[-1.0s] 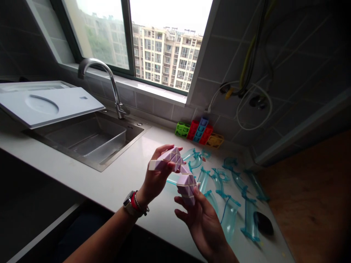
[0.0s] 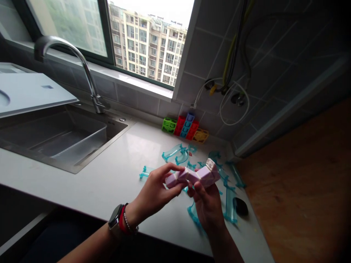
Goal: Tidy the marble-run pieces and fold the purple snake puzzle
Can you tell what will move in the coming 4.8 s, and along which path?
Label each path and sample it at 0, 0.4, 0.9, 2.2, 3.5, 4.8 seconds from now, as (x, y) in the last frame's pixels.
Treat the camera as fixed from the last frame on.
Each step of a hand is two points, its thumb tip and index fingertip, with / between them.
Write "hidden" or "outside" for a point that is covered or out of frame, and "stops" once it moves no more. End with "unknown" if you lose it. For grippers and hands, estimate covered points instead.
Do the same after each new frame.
purple snake puzzle: (191, 175) (193, 179) (194, 180) (196, 183) (190, 183) (195, 187)
left hand: (185, 184)/(184, 173) (183, 185)/(184, 177) (184, 184)/(185, 179) (187, 189)/(195, 177) (195, 191)/(194, 185) (196, 194)/(189, 166)
right hand: (197, 181)/(199, 173) (196, 184)/(203, 175) (196, 185)/(203, 178) (207, 189)/(207, 173) (197, 184)/(200, 175) (196, 193)/(200, 181)

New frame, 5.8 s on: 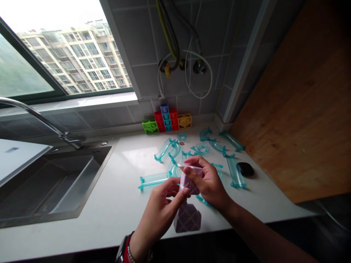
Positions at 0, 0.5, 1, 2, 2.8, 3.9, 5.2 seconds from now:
purple snake puzzle: (188, 194) (177, 191) (163, 210) (168, 208) (166, 173) (155, 177) (155, 181)
left hand: (190, 189)/(190, 186) (175, 180)/(178, 185) (167, 185)/(175, 202) (155, 171)/(182, 181) (153, 170)/(157, 162) (173, 178)/(173, 174) (171, 184)/(167, 180)
right hand: (186, 169)/(186, 164) (179, 182)/(180, 177) (182, 191)/(181, 184) (190, 170)/(191, 169) (183, 189)/(188, 196) (172, 190)/(174, 178) (184, 173)/(174, 175)

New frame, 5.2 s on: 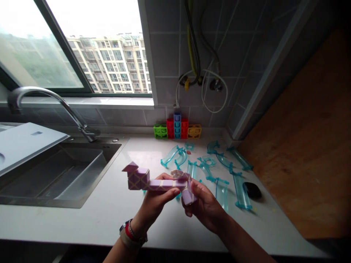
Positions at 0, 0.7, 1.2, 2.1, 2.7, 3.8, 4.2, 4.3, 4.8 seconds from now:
purple snake puzzle: (163, 185) (159, 187) (170, 191) (166, 186) (158, 194) (162, 187) (161, 187) (161, 185) (159, 182)
left hand: (178, 190)/(174, 186) (178, 186)/(175, 180) (188, 196)/(186, 188) (178, 187)/(180, 182) (181, 201)/(179, 187) (176, 185)/(176, 186) (174, 186)/(172, 185) (175, 185)/(171, 184) (176, 184)/(168, 179)
right hand: (192, 182)/(181, 182) (184, 196)/(193, 167) (196, 189)/(192, 182) (187, 210)/(200, 172) (208, 194)/(195, 169) (203, 193)/(184, 181) (198, 194)/(188, 178) (191, 197)/(187, 178) (187, 198)/(194, 175)

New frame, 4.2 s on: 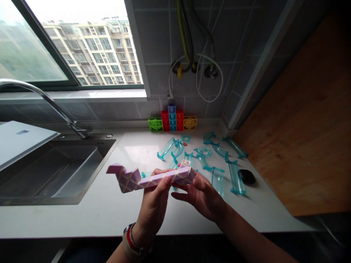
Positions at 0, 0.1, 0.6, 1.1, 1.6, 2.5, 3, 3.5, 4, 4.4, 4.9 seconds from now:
purple snake puzzle: (155, 179) (155, 178) (154, 175) (149, 180) (160, 176) (142, 167) (143, 168) (150, 169) (153, 173) (143, 178) (151, 176)
left hand: (169, 177)/(167, 177) (169, 176)/(166, 176) (171, 176)/(163, 172) (175, 176)/(163, 173) (182, 179)/(172, 168) (161, 171)/(158, 165) (163, 169)/(161, 166) (163, 170)/(162, 168) (166, 173)/(163, 171) (168, 177)/(161, 171) (174, 182)/(167, 174)
right hand: (192, 184)/(182, 170) (186, 187)/(182, 169) (182, 188)/(188, 165) (189, 185)/(187, 174) (189, 186)/(189, 173) (183, 196)/(189, 186) (183, 186)/(182, 173) (189, 185)/(185, 176) (192, 179)/(183, 170) (200, 166)/(181, 171) (195, 169)/(182, 175)

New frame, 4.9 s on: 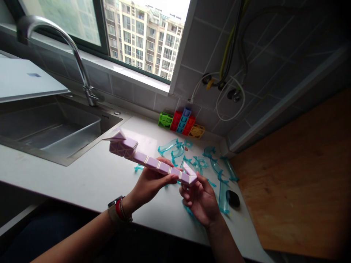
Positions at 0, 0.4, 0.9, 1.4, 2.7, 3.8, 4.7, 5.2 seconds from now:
purple snake puzzle: (155, 164) (157, 163) (153, 166) (154, 165) (152, 162) (131, 180) (131, 168) (137, 166)
left hand: (178, 177)/(171, 167) (179, 176)/(171, 167) (183, 184)/(174, 177) (182, 188)/(173, 179) (180, 185)/(169, 175) (178, 192)/(169, 178) (177, 175)/(169, 175) (175, 176)/(169, 173)
right hand: (197, 172)/(183, 174) (197, 172)/(182, 178) (194, 176)/(179, 180) (192, 180)/(183, 190) (193, 195)/(188, 185) (191, 188)/(190, 182) (179, 186)/(184, 180) (189, 184)/(191, 176)

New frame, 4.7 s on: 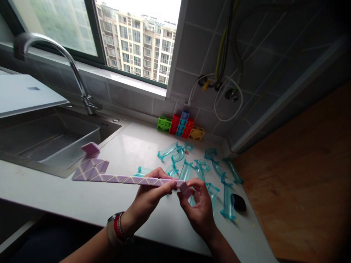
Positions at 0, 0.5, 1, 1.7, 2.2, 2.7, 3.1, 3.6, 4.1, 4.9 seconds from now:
purple snake puzzle: (129, 180) (135, 177) (147, 170) (153, 200) (161, 222) (164, 208) (165, 209) (168, 222) (166, 225) (171, 219)
left hand: (177, 184)/(169, 185) (175, 186)/(169, 183) (160, 164)/(163, 164) (161, 170)/(169, 184) (184, 186)/(183, 197) (179, 181)/(176, 193) (180, 181)/(174, 198) (184, 191)/(178, 218) (183, 188)/(189, 211) (179, 184)/(182, 210)
right hand: (181, 196)/(185, 189) (191, 193)/(193, 185) (184, 199)/(184, 195) (186, 192)/(180, 198) (194, 188)/(189, 191) (198, 186)/(199, 199) (195, 187)/(196, 200) (189, 200)/(195, 214) (194, 205)/(193, 205) (211, 186)/(195, 188)

